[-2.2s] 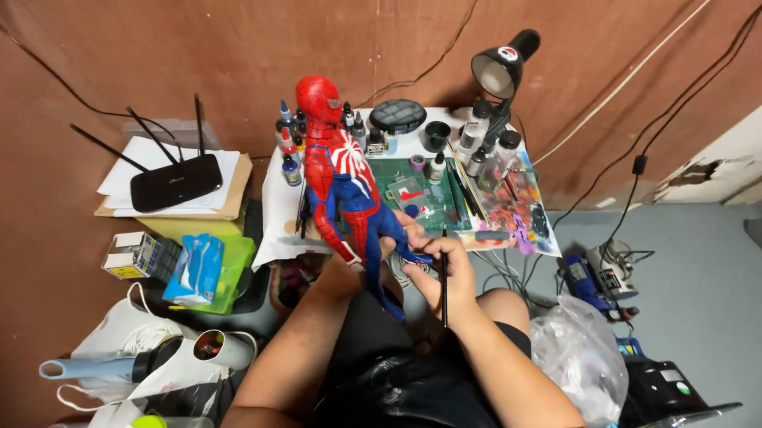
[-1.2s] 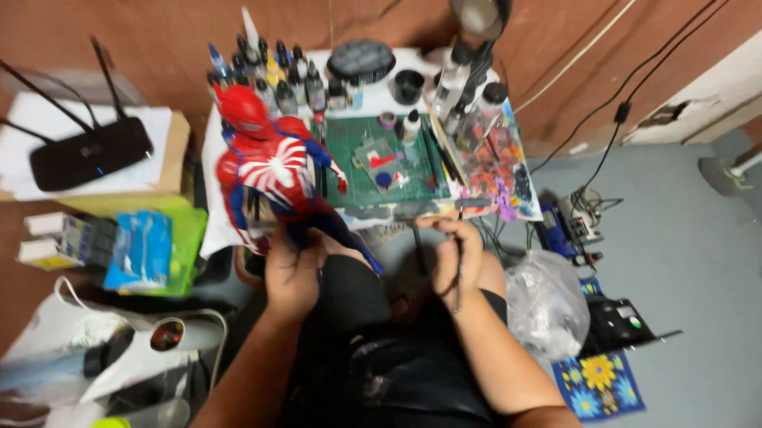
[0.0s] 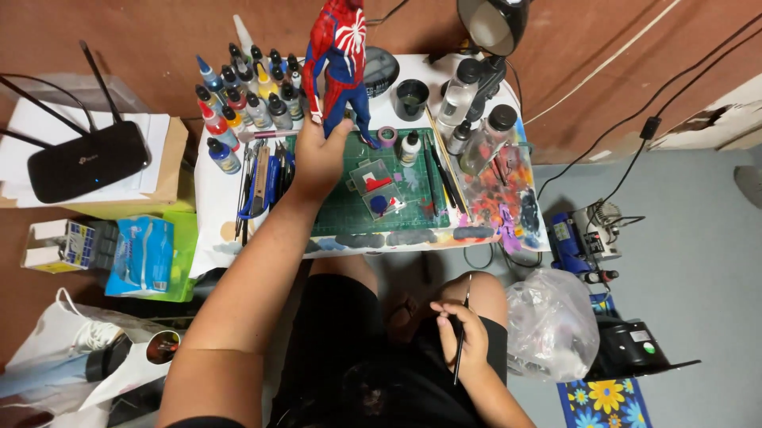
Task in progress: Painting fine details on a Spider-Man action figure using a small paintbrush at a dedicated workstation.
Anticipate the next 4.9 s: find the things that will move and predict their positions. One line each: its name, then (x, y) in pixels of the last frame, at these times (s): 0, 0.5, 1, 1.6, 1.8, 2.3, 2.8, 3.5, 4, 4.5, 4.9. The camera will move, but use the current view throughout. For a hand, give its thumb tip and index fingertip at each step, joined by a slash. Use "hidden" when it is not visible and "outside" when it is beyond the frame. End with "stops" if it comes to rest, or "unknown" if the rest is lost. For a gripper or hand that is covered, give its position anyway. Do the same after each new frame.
Spider-Man action figure: (343, 69) (346, 80) (348, 85) stops
thin black paintbrush: (461, 333) (464, 329) (468, 327) (468, 323) (460, 323) (458, 321) (464, 327) (481, 322) (468, 311) (436, 291) (427, 287)
small white paint dropper bottle: (410, 149) (410, 149) (410, 149) (410, 149) (410, 149) (410, 149) (417, 146) (354, 312) (358, 327) (311, 318) (380, 262)
small black bottle cap: (413, 137) (413, 137) (413, 137) (413, 137) (413, 137) (413, 137) (416, 136) (343, 310) (363, 288) (381, 269) (393, 256)
left hand: (348, 120)/(332, 85) (351, 123)/(350, 113) (355, 132)/(344, 110) (307, 189)/(301, 171) (290, 213)/(287, 202) (248, 192)/(251, 183) (426, 161)/(403, 142) (370, 340)/(385, 310) (362, 321)/(359, 327) (288, 315)/(335, 321) (379, 276)/(389, 246)
right hand: (443, 317)/(444, 309) (449, 314)/(450, 305) (453, 313)/(455, 304) (454, 310)/(454, 301) (445, 309)/(446, 300) (444, 308)/(444, 300) (451, 311)/(453, 302) (462, 306)/(465, 297) (447, 297)/(437, 284) (406, 288)/(407, 272) (397, 280)/(405, 272)

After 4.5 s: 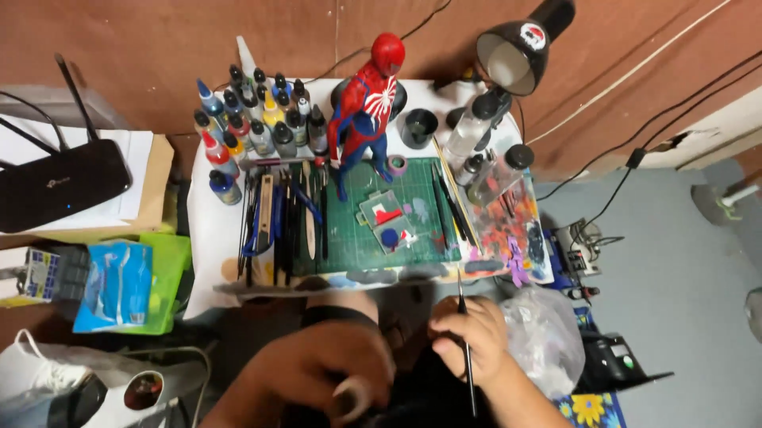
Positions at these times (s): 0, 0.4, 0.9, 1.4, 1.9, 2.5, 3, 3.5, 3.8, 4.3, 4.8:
thin black paintbrush: (467, 347) (460, 344) (462, 339) (464, 326) (487, 313) (516, 310) (522, 312) stops
small white paint dropper bottle: (351, 396) (402, 311) (419, 319) (409, 312) (401, 296) (391, 237) (398, 238) stops
small black bottle cap: (413, 327) (421, 310) (441, 321) (435, 310) (461, 290) (493, 289) (499, 293) stops
left hand: (339, 407)/(380, 401) (405, 329)/(412, 294) (422, 339)/(427, 304) (420, 326)/(420, 297) (405, 313)/(410, 283) (397, 235)/(397, 218) (403, 227)/(403, 220) stops
right hand: (436, 344)/(434, 324) (430, 339)/(431, 325) (437, 329)/(446, 315) (432, 329)/(435, 293) (459, 295)/(456, 281) (490, 294)/(494, 280) (495, 297)/(501, 283) stops

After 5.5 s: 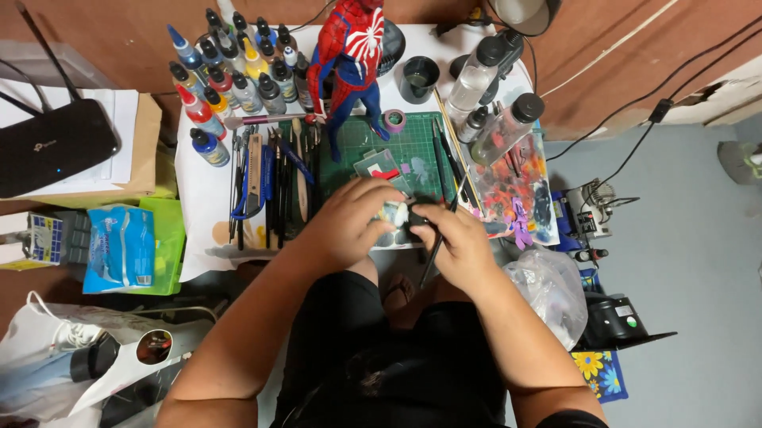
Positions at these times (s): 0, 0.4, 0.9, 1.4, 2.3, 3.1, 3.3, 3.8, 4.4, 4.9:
Spider-Man action figure: (354, 74) (354, 74) (354, 74) (354, 74) (353, 77) (273, 98) (192, 135) (218, 189) (229, 196) (241, 201)
thin black paintbrush: (439, 238) (464, 306) (459, 302) (456, 298) (437, 157) (469, 190) (475, 172) (451, 179) stops
small white paint dropper bottle: (393, 213) (419, 293) (412, 285) (413, 279) (423, 148) stops
small black bottle cap: (416, 215) (438, 291) (432, 281) (435, 276) (432, 140) (426, 135) stops
left hand: (395, 226)/(402, 199) (420, 294)/(429, 290) (411, 290)/(421, 286) (414, 291)/(419, 269) (353, 143)/(316, 107) (309, 136)/(294, 115) (251, 202)/(270, 198) (270, 250)/(252, 213) (272, 247)/(264, 219) (280, 249)/(276, 227)
right hand: (411, 227)/(412, 209) (437, 298)/(441, 283) (431, 289)/(439, 281) (432, 288)/(432, 273) (442, 146)/(441, 139) (442, 189)/(441, 182) (444, 178)/(441, 181) (427, 181)/(423, 187) stops

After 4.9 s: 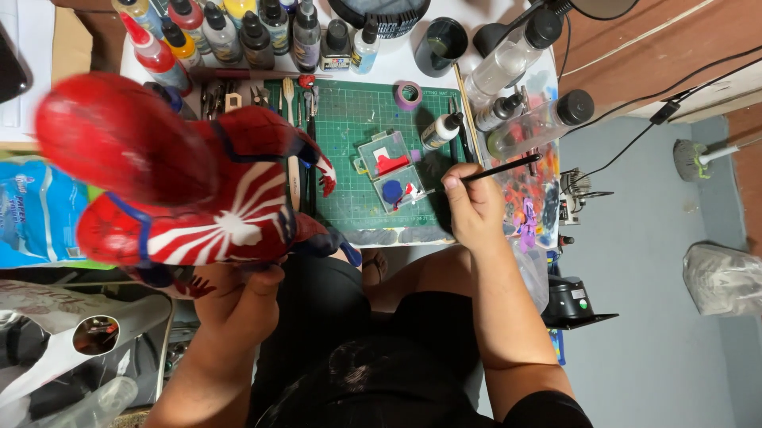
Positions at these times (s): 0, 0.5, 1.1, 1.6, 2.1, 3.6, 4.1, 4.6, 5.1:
Spider-Man action figure: (244, 220) (276, 215) (304, 214) (324, 195) (349, 188) outside (471, 416) (479, 418) outside
thin black paintbrush: (479, 176) (491, 171) (481, 174) (493, 171) (501, 169) outside outside stops
left hand: (286, 270)/(277, 236) (293, 269)/(289, 242) (301, 267)/(298, 231) (303, 256)/(322, 235) (325, 240)/(343, 244) outside/(421, 415) outside/(431, 421) outside/(439, 423) outside/(440, 427)
right hand: (451, 175)/(444, 180) (463, 171)/(450, 178) (452, 175)/(447, 177) (466, 169)/(456, 177) (475, 165)/(460, 173) outside outside outside outside

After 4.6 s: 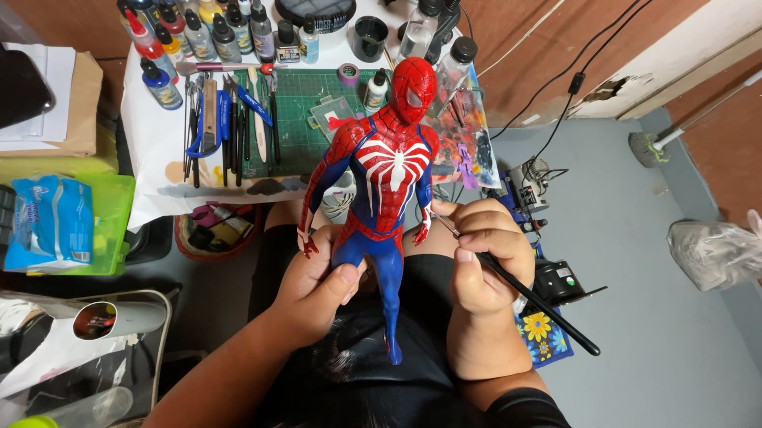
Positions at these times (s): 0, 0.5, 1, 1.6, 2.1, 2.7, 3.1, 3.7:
left hand: (354, 266)/(370, 254) (354, 265)/(370, 251) (358, 265)/(372, 252) (359, 268)/(373, 258) (369, 272)/(377, 273) (363, 270)/(375, 267) (365, 272)/(374, 270) (357, 274)/(370, 256)

